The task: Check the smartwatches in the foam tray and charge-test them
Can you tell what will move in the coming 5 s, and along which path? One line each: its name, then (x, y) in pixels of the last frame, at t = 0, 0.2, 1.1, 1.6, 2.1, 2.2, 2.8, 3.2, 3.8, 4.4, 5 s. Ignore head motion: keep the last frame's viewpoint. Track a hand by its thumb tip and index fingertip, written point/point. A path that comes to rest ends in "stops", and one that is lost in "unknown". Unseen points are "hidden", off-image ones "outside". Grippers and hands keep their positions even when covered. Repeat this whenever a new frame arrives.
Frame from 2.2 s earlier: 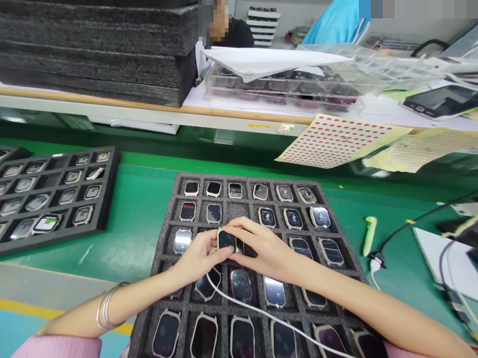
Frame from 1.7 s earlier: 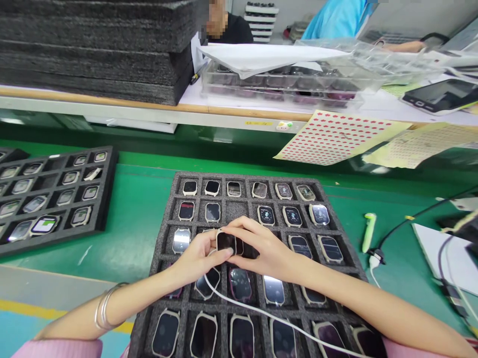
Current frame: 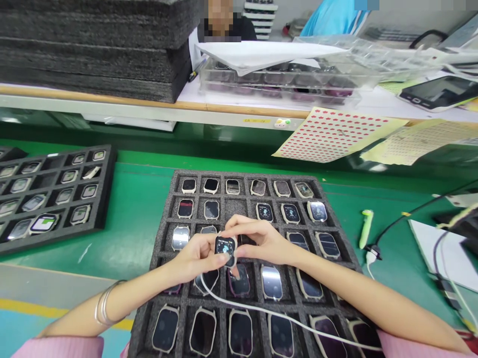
black charging dock with white cable: hidden hidden (205, 242) hidden hidden hidden hidden (203, 250) (186, 248) hidden hidden
silver smartwatch body: (225, 250) (224, 244) (232, 220) (236, 208) stops
silver smartwatch body: (211, 210) (211, 210) (210, 207) (201, 241) (198, 255) (197, 254) (201, 248) (212, 207) (209, 207) stops
silver smartwatch body: (185, 208) (185, 208) (185, 208) (185, 208) (185, 208) (185, 208) (185, 208) (185, 208) (183, 205) (184, 250) (181, 255)
left hand: (232, 256)/(232, 258) (232, 248)/(235, 247) (213, 256)/(215, 239) (211, 255)/(211, 234) (207, 256)/(202, 244) (208, 256)/(202, 244) (210, 252)/(213, 246) (212, 274)/(212, 252) (196, 267)/(197, 255) (193, 252)/(197, 244) (187, 255)/(194, 249)
right hand: (237, 253)/(221, 236) (233, 267)/(218, 231) (212, 216)/(211, 206) (208, 253)/(194, 236) (198, 266)/(194, 239) (199, 267)/(195, 241) (203, 261)/(195, 238) (213, 215)/(209, 200) (182, 212)/(184, 200) (187, 260)/(176, 244) (185, 265)/(173, 246)

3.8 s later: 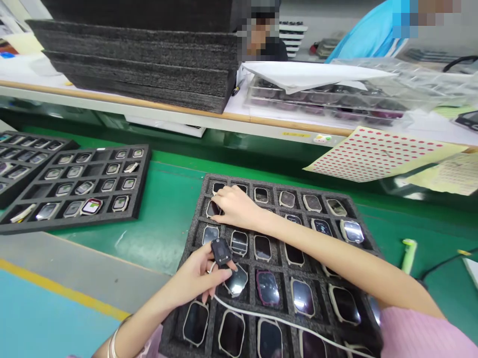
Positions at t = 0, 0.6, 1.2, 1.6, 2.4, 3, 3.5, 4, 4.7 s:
black charging dock with white cable: (220, 251) hidden hidden hidden (217, 276) (222, 274) (216, 267) (211, 260) (197, 259)
silver smartwatch body: (214, 209) (219, 253) (216, 256) (217, 258) (220, 247) (209, 209) stops
silver smartwatch body: (210, 236) (210, 236) (210, 236) (210, 236) (210, 236) (208, 236) (219, 263) (229, 245) (223, 268)
left hand: (232, 271)/(230, 259) (229, 255)/(228, 249) (225, 257)/(226, 253) (226, 259)/(227, 254) (232, 284)/(229, 254) (231, 292)/(230, 281) (230, 293)/(228, 263) (226, 279)/(222, 259) (219, 273)/(203, 268)
right hand: (213, 216)/(215, 205) (223, 263)/(213, 245) (221, 267)/(211, 247) (220, 272)/(209, 247) (221, 259)/(211, 234) (211, 246)/(213, 237) (224, 272)/(209, 252) (229, 255)/(221, 234) (226, 273)/(212, 261)

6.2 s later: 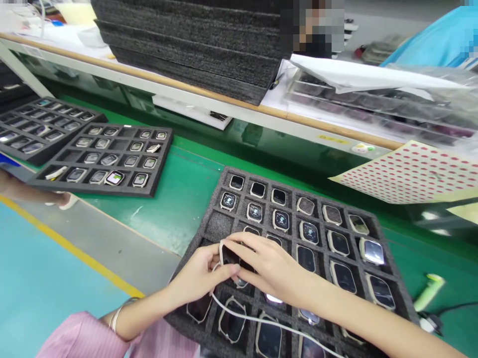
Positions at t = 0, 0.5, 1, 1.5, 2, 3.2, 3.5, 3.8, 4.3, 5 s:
silver smartwatch body: (229, 256) (225, 256) (225, 256) (225, 258) (222, 228) stops
silver smartwatch body: (252, 233) (252, 233) hidden hidden hidden (231, 255) (230, 257) (229, 260) stops
left hand: (240, 265)/(241, 258) (235, 262)/(231, 265) (234, 263)/(233, 263) (233, 263)/(235, 261) (247, 300)/(239, 285) (241, 265)/(241, 265) (239, 265)/(238, 268) (238, 269)/(237, 269) stops
right hand: (234, 265)/(223, 247) (227, 269)/(219, 242) (228, 272)/(219, 247) (227, 272)/(220, 246) (223, 235)/(221, 218) (234, 268)/(223, 251) (233, 273)/(226, 240) (235, 276)/(228, 240) stops

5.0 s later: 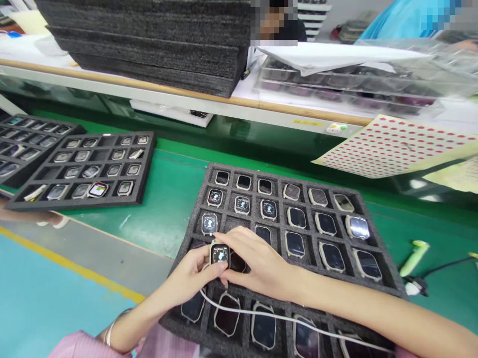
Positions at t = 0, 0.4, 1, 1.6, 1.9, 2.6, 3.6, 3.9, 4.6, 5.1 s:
black charging dock with white cable: hidden (218, 253) (243, 255) hidden hidden hidden hidden hidden hidden hidden
silver smartwatch body: (219, 256) (236, 232) stops
silver smartwatch body: (263, 235) (264, 236) (267, 237) (242, 256) (243, 262) (248, 264) (244, 255) (243, 261) (244, 277) (244, 260)
left hand: (228, 260)/(227, 266) (232, 272)/(226, 264) (257, 284)/(255, 269) (254, 267)/(253, 261) (254, 272)/(253, 271) (258, 279)/(254, 280) (250, 256)/(245, 285) (248, 251)/(245, 288) (247, 276)/(248, 290) (254, 280)/(251, 270)
right hand: (222, 273)/(212, 237) (239, 242)/(234, 233) (270, 248)/(263, 228) (248, 270)/(236, 251) (247, 278)/(237, 253) (255, 280)/(243, 257) (244, 275)/(240, 248) (245, 273)/(239, 250) (261, 294)/(246, 265) (248, 276)/(239, 250)

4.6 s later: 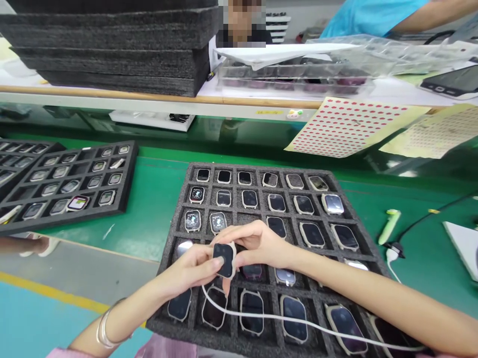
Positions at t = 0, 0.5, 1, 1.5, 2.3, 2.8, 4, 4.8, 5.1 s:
black charging dock with white cable: hidden hidden hidden hidden (232, 246) (257, 250) hidden hidden hidden
silver smartwatch body: (224, 260) (226, 246) (226, 243) (222, 247) (250, 230) stops
silver smartwatch body: (276, 227) (276, 227) (276, 227) (276, 227) (278, 229) (280, 231) (262, 259) (262, 260) (263, 263)
left hand: (225, 256)/(230, 274) (234, 261)/(234, 255) (235, 262)/(235, 252) (231, 251)/(229, 254) (246, 265)/(248, 249) (272, 271)/(271, 260) (279, 269)/(267, 272) (275, 276)/(267, 269) (274, 276)/(268, 268)
right hand: (236, 269)/(220, 244) (229, 259)/(218, 235) (229, 260)/(214, 234) (221, 258)/(212, 237) (257, 244)/(248, 219) (283, 243)/(275, 220) (263, 271)/(253, 250) stops

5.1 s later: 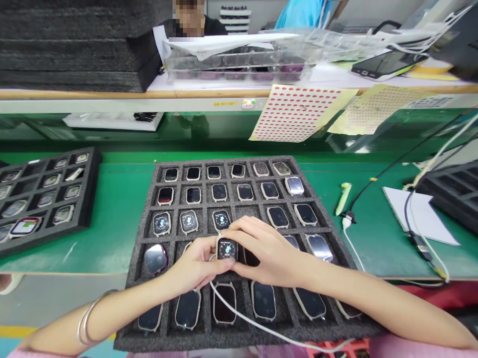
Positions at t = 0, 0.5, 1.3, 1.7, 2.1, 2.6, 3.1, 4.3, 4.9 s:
black charging dock with white cable: hidden hidden (256, 233) hidden hidden hidden hidden (256, 246) (257, 245)
silver smartwatch body: (226, 250) (230, 248) (248, 219) stops
silver smartwatch body: (278, 217) (278, 217) (280, 216) (254, 235) (252, 241) (253, 244) (255, 245) (284, 218) (284, 218)
silver smartwatch body: (305, 214) (305, 214) (305, 214) (305, 214) (305, 214) (305, 214) (305, 214) hidden (292, 238)
left hand: (237, 261)/(236, 253) (240, 265)/(240, 249) (270, 261)/(265, 248) (267, 249)/(267, 241) (265, 250)/(261, 249) (263, 254)/(259, 254) (267, 254)/(262, 253) (274, 269)/(268, 262) (271, 276)/(268, 252)
right hand: (231, 258)/(220, 239) (237, 257)/(225, 236) (283, 228)/(273, 209) (260, 246)/(245, 227) (256, 252)/(244, 229) (258, 257)/(247, 233) (259, 258)/(248, 232) (299, 229)/(283, 204) (298, 258)/(288, 215)

